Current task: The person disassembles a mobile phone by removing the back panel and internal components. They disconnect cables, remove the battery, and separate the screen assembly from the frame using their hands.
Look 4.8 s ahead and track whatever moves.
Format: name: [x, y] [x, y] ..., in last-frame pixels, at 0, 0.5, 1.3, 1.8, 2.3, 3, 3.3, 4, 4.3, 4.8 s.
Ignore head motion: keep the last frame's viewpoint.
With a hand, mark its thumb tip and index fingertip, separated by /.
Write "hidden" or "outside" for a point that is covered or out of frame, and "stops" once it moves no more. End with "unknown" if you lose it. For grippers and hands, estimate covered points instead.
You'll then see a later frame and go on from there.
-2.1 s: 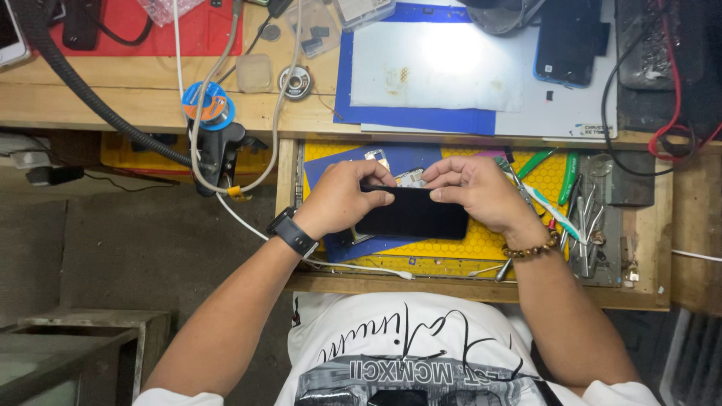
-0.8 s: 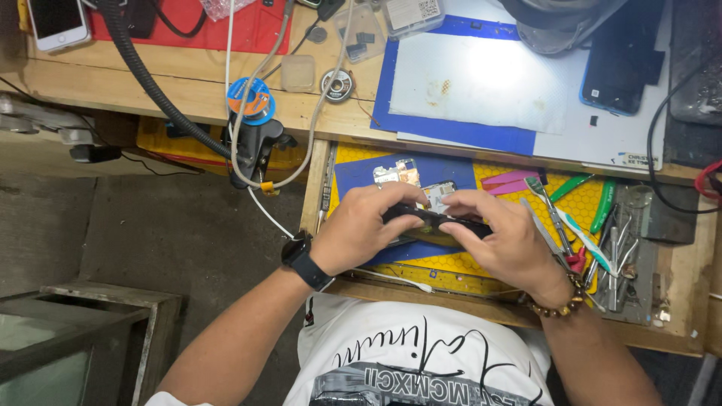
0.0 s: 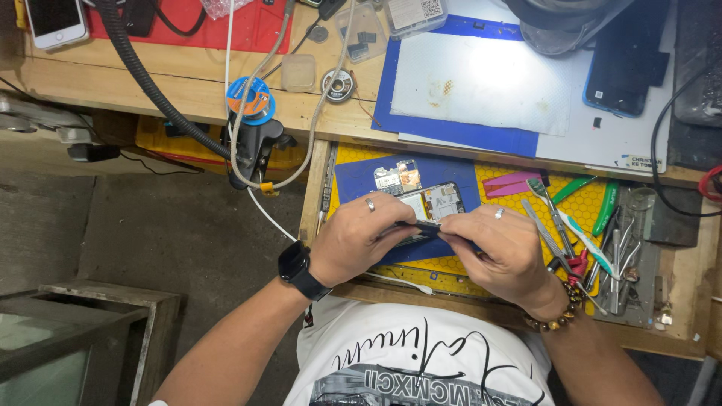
black smartphone: [429, 228] [430, 228] [436, 228] [437, 222] [432, 214] [438, 212] [438, 213] [439, 213] [437, 213] [435, 219]
left hand: [411, 231]/[409, 220] [411, 231]/[414, 223] [426, 215]/[429, 182] [413, 185]/[418, 180] [403, 171]/[415, 188] [410, 174]/[415, 187] [409, 177]/[414, 190] [418, 168]/[417, 189] [419, 163]/[421, 185] [422, 153]/[426, 181]
right hand: [446, 233]/[448, 228] [448, 231]/[448, 228] [449, 219]/[454, 195] [448, 217]/[450, 194] [446, 215]/[448, 196] [447, 215]/[453, 199] [447, 217]/[449, 202] [451, 213]/[452, 195] [450, 213]/[452, 193] [449, 209]/[452, 187]

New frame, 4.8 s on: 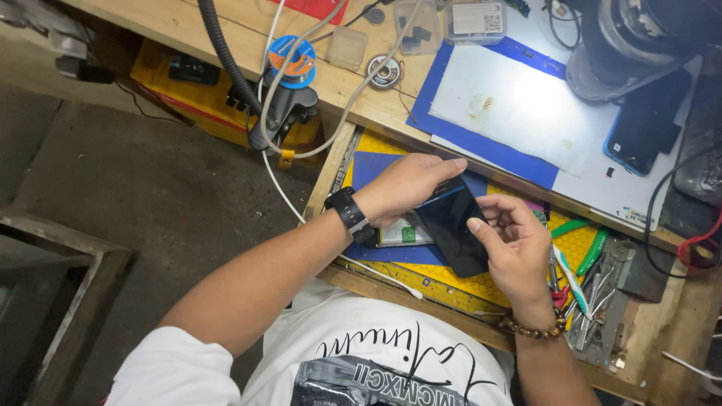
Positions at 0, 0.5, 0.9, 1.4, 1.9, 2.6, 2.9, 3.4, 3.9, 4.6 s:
left hand: [463, 162]/[456, 190] [459, 163]/[464, 185] [459, 165]/[461, 189] [458, 166]/[464, 184] [454, 168]/[460, 179] stops

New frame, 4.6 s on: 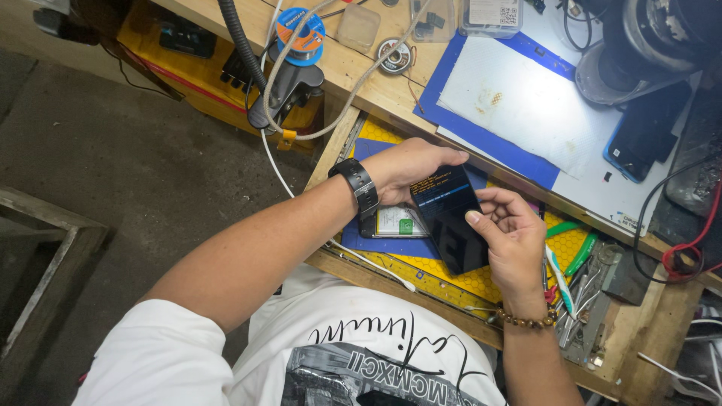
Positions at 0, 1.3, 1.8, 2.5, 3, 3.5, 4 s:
black smartphone: [452, 220] [469, 211] [456, 210] [453, 213] [452, 213] [451, 212] [461, 211]
left hand: [463, 156]/[463, 169] [455, 167]/[455, 182] [463, 151]/[455, 170] [465, 148]/[470, 167] [463, 149]/[466, 167] [462, 151]/[460, 171] [460, 158]/[454, 175]
right hand: [468, 215]/[477, 192] [481, 216]/[496, 211] [475, 212]/[491, 204] [473, 211]/[486, 202] [470, 211]/[484, 202] [470, 213]/[488, 195] [475, 215]/[489, 198]

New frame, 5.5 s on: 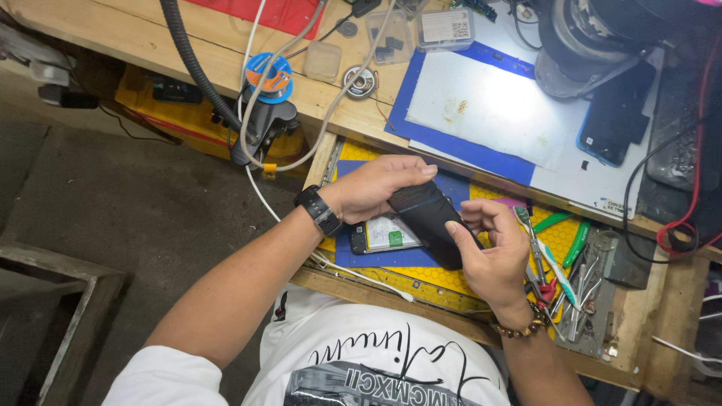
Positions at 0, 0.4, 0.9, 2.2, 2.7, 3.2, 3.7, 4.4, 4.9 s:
black smartphone: [432, 223] [433, 221] [431, 222] [433, 220] [442, 228] [452, 217] [459, 210] [447, 212] [438, 208]
left hand: [430, 168]/[423, 186] [422, 170]/[419, 185] [424, 168]/[422, 185] [431, 165]/[428, 183] [427, 173]/[445, 179] [431, 183]/[451, 179] [437, 167]/[485, 174] [427, 160]/[483, 180] [417, 151]/[469, 169]
right hand: [450, 225]/[464, 206] [451, 224]/[463, 215] [451, 222]/[463, 214] [454, 222]/[468, 206] [464, 222]/[474, 203] [474, 213]/[479, 193] [477, 211]/[492, 195] [465, 224]/[480, 214] [409, 73]/[410, 48]

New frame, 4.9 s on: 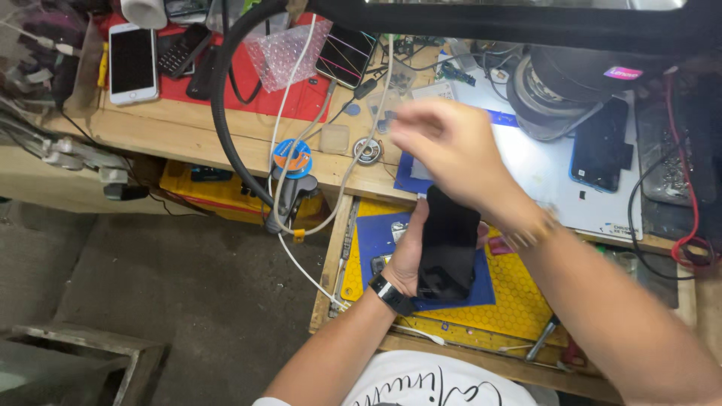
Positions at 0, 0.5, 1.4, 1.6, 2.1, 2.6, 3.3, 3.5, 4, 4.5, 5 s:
black smartphone: [449, 245] [437, 282] [442, 283] [442, 281] [449, 281] [466, 234] [470, 240] [471, 240] [472, 243] stops
phone wrapped in rubber bands: [346, 53] [340, 54] [329, 54] [328, 50] [332, 38] [346, 85] [361, 108] [362, 107] [370, 113] [376, 120] [374, 127]
grey charging cable with yellow tag: [299, 233] [299, 233] [315, 240] [319, 242] [324, 247] [325, 273] [321, 273] [320, 270] [324, 273] stops
left hand: [422, 196]/[473, 206] [445, 222]/[462, 216] [447, 219]/[466, 220] [448, 216]/[466, 217] [448, 212]/[473, 218] [442, 205]/[496, 230] [444, 210]/[494, 229] [446, 210]/[494, 229] [445, 209]/[501, 243] [451, 212]/[505, 248] [448, 212]/[499, 236]
right hand: [401, 138]/[400, 118] [315, 27]/[343, 38] [310, 35]/[324, 42] [307, 43]/[332, 53] [310, 59]/[334, 39] [325, 127]/[384, 76] [342, 159]/[397, 105] [345, 158]/[398, 104] [343, 163]/[405, 115] [346, 167]/[407, 122] [342, 169]/[407, 127]

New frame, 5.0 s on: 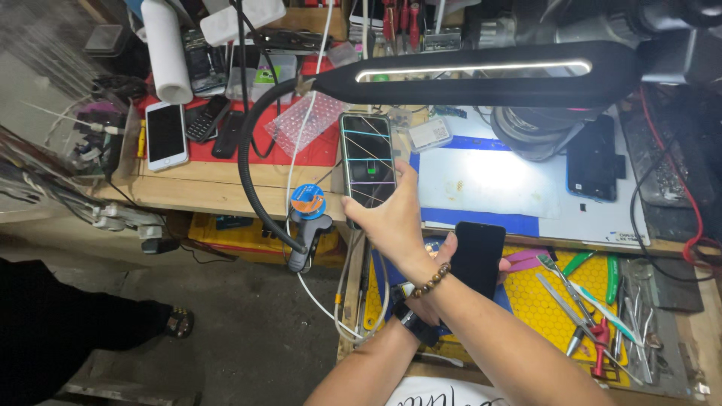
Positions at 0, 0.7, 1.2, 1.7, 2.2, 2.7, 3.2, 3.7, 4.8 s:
black smartphone: [475, 264] [475, 262] [477, 265] [474, 267] [468, 265] [474, 265] [476, 242] [480, 242] [466, 274]
phone wrapped in rubber bands: [369, 161] [361, 174] [363, 179] [362, 183] [353, 179] [353, 171] [336, 121] [334, 114] [334, 126]
grey charging cable with yellow tag: [338, 299] [339, 296] [340, 295] [338, 294] [325, 286] [324, 287] [329, 282] [331, 269] [321, 264]
left hand: [448, 231]/[499, 250] [449, 230]/[495, 241] [447, 228]/[494, 238] [451, 229]/[493, 236] [445, 224]/[492, 240] [448, 229]/[494, 244] [455, 229]/[498, 247] [478, 252]/[495, 256] [451, 228]/[491, 235]
right hand: [345, 200]/[399, 159] [339, 214]/[381, 176] [341, 218]/[390, 179] [340, 224]/[391, 179] [333, 225]/[383, 176] [332, 210]/[381, 169] [312, 154]/[360, 126] [308, 148]/[354, 117] [359, 79]/[357, 45]

